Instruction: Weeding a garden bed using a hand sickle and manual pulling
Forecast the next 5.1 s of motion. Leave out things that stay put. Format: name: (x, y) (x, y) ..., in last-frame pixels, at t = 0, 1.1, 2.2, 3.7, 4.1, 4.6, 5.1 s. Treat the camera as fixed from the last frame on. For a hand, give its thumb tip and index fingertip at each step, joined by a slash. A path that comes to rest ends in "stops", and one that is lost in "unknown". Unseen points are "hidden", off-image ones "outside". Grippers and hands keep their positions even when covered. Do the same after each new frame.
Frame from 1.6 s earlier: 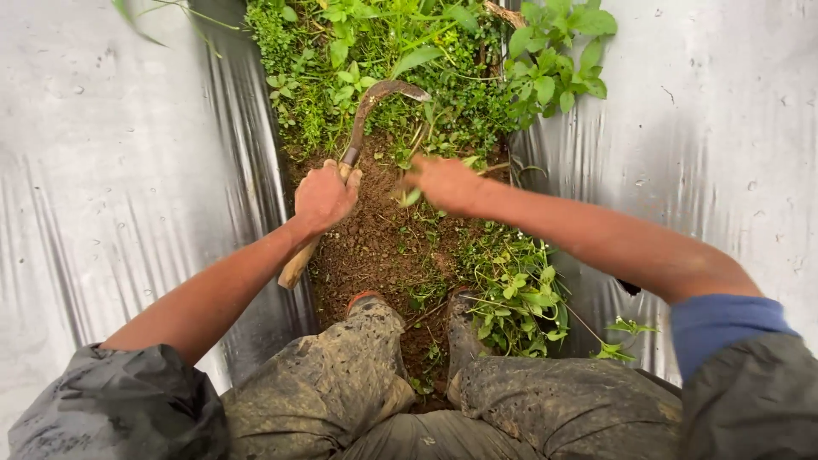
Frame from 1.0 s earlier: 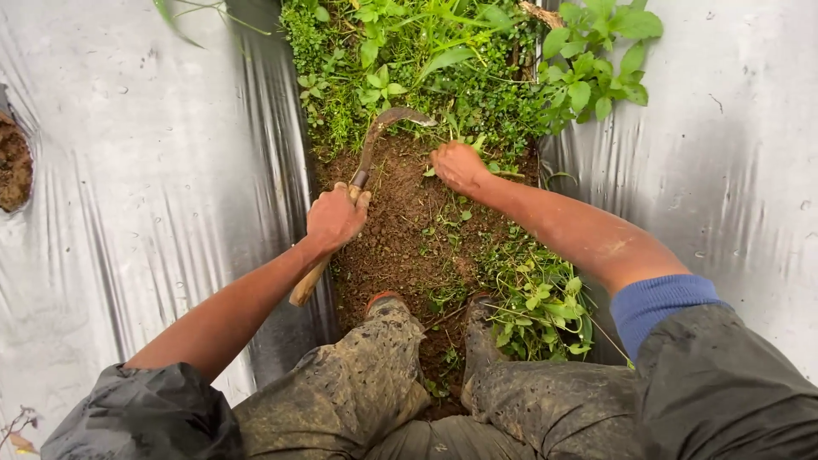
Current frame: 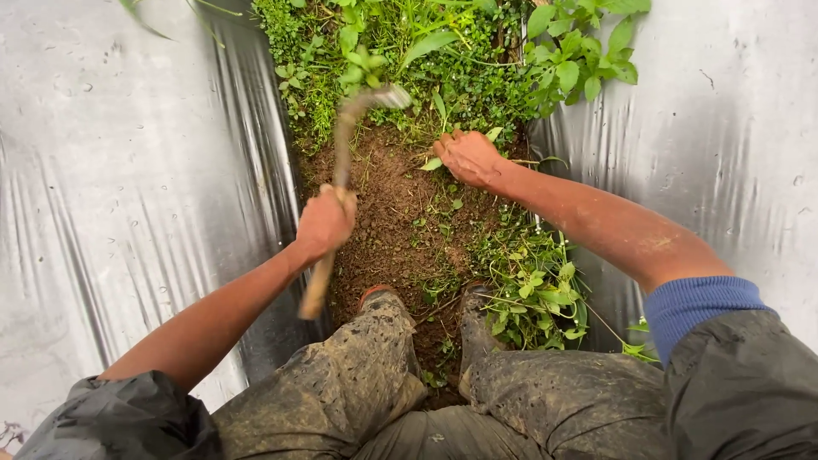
hand sickle with wooden handle: (341, 185) (376, 191) (346, 175) (344, 218) (364, 221) (385, 237) (347, 221)
small bunch of leafy weeds: (458, 149) (482, 188) (470, 183) hidden hidden hidden hidden
left hand: (351, 198)/(343, 210) (374, 203)/(367, 213) (358, 187)/(345, 199) (361, 226)/(357, 238) (376, 229)/(371, 237) (394, 249)/(381, 255) (371, 231)/(367, 242)
right hand: (438, 158)/(449, 154) (473, 186)/(471, 190) (463, 186)/(468, 187) (476, 152)/(486, 158) (477, 175)/(498, 153) (501, 162)/(509, 174) (501, 164)/(509, 175)

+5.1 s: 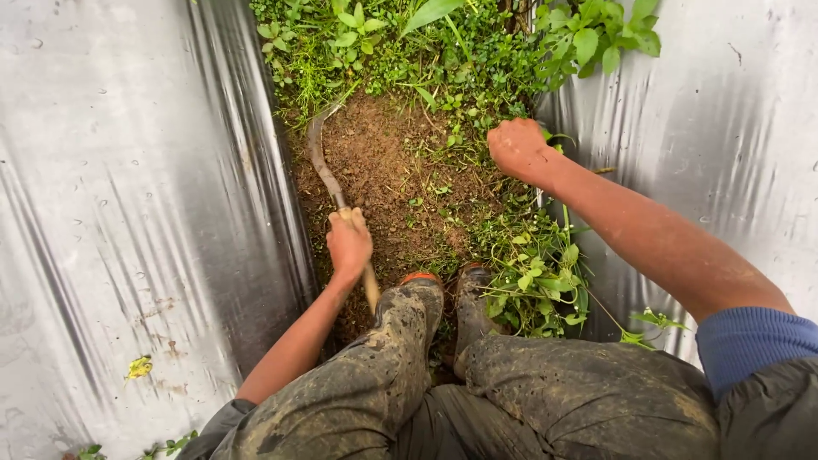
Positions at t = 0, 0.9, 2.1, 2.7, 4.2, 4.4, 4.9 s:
hand sickle with wooden handle: (341, 206) (372, 202) (362, 214) (360, 213) (342, 212) stops
left hand: (366, 216)/(362, 227) (385, 210)/(379, 219) (376, 242)/(366, 244) (379, 225)/(364, 237) (358, 235)/(349, 244) (359, 235)/(351, 243) (367, 231)/(359, 240)
right hand: (501, 146)/(510, 158) (498, 141)/(508, 158) (493, 144)/(503, 156) (496, 123)/(506, 130) (411, 114)/(417, 114) (407, 121)/(413, 121) (426, 129)/(429, 131)

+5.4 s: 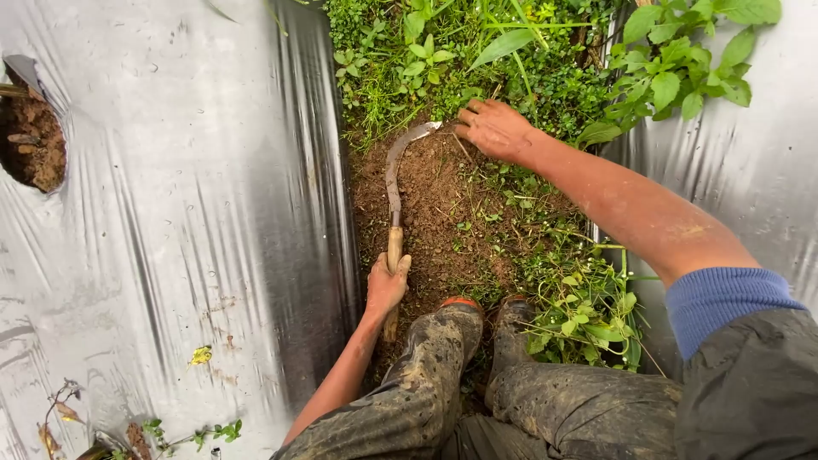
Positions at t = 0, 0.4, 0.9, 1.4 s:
left hand: (408, 257)/(402, 265) (410, 257)/(404, 263) (416, 245)/(413, 256) (411, 235)/(408, 243)
right hand: (471, 127)/(463, 129) (489, 76)/(490, 60) (510, 195)/(514, 202) (538, 192)/(518, 198)

